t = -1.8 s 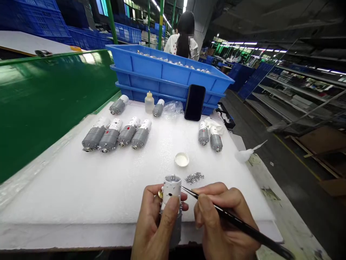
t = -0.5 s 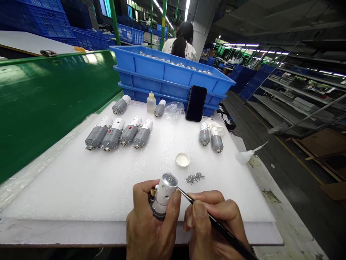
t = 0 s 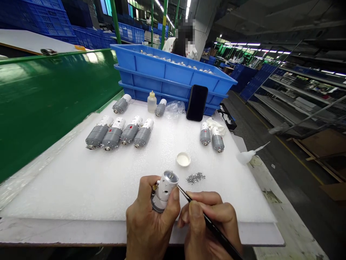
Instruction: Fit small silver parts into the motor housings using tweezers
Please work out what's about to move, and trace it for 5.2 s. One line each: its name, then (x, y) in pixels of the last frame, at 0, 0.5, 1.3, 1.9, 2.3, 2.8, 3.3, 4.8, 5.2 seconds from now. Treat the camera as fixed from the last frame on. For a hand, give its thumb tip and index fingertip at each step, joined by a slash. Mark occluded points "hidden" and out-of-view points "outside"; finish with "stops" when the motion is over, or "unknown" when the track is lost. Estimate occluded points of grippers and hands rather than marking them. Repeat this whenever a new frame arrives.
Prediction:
grey and white motor housing: (164, 192) (166, 190) (167, 214) (172, 224) (159, 216) (157, 211) (159, 210) (162, 209) (162, 209)
black tweezers: (211, 225) (213, 222) (233, 225) (236, 228) (231, 194) (222, 192) (218, 187) (230, 212) (227, 209)
left hand: (173, 185)/(165, 191) (174, 183)/(168, 191) (172, 175)/(181, 205) (175, 183)/(189, 227) (168, 183)/(180, 198) (162, 181)/(174, 188) (174, 185)/(173, 186) (178, 192)/(171, 182) (179, 190)/(172, 182)
right hand: (194, 204)/(195, 216) (193, 200)/(195, 213) (211, 206)/(220, 215) (213, 206)/(222, 218) (208, 182)/(211, 191) (200, 182)/(202, 188) (196, 178)/(198, 185) (199, 201)/(206, 211) (198, 200)/(203, 208)

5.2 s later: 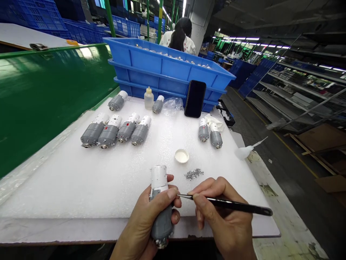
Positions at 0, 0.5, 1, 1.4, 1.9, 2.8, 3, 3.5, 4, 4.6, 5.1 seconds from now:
grey and white motor housing: (160, 206) (159, 210) (161, 206) (155, 201) (161, 204) (161, 204) (165, 204) (164, 202) (165, 200) (157, 192) (156, 186)
black tweezers: (225, 204) (206, 157) (200, 157) (230, 180) (241, 216) (240, 200) (245, 209) (235, 219) (232, 219) (222, 222) (216, 219)
left hand: (177, 187)/(170, 179) (163, 178)/(172, 182) (163, 177)/(174, 183) (171, 178)/(163, 175) (176, 178)/(169, 173) (170, 175)/(173, 178) (168, 176)/(173, 183) (172, 178)/(167, 185) (173, 179)/(166, 182) (167, 180)/(156, 180) (162, 179)/(157, 178)
right hand: (196, 196)/(201, 204) (189, 155)/(193, 162) (186, 155)/(190, 163) (196, 172)/(202, 184) (193, 195)/(199, 210) (199, 188)/(206, 198) (202, 184)/(208, 197) (195, 189)/(199, 203) (193, 188)/(196, 202) (191, 192)/(194, 210) (189, 189)/(191, 203)

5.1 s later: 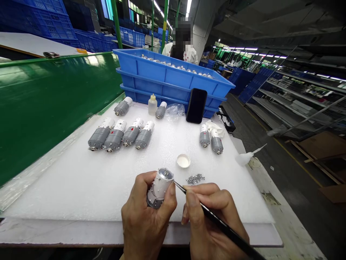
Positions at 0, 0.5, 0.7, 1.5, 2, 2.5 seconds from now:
grey and white motor housing: (160, 188) (164, 194) (166, 210) (168, 224) (169, 223) (171, 222)
black tweezers: (218, 221) (237, 223) (239, 224) (246, 225) (225, 229) (227, 229)
left hand: (166, 182)/(161, 182) (171, 177)/(167, 190) (174, 179)/(176, 193) (173, 186)/(181, 223) (175, 186)/(179, 228) (178, 187)/(181, 226)
right hand: (192, 192)/(194, 205) (200, 197)/(208, 204) (200, 198)/(209, 206) (193, 207)/(201, 209) (192, 215)/(198, 223) (192, 214)/(197, 218)

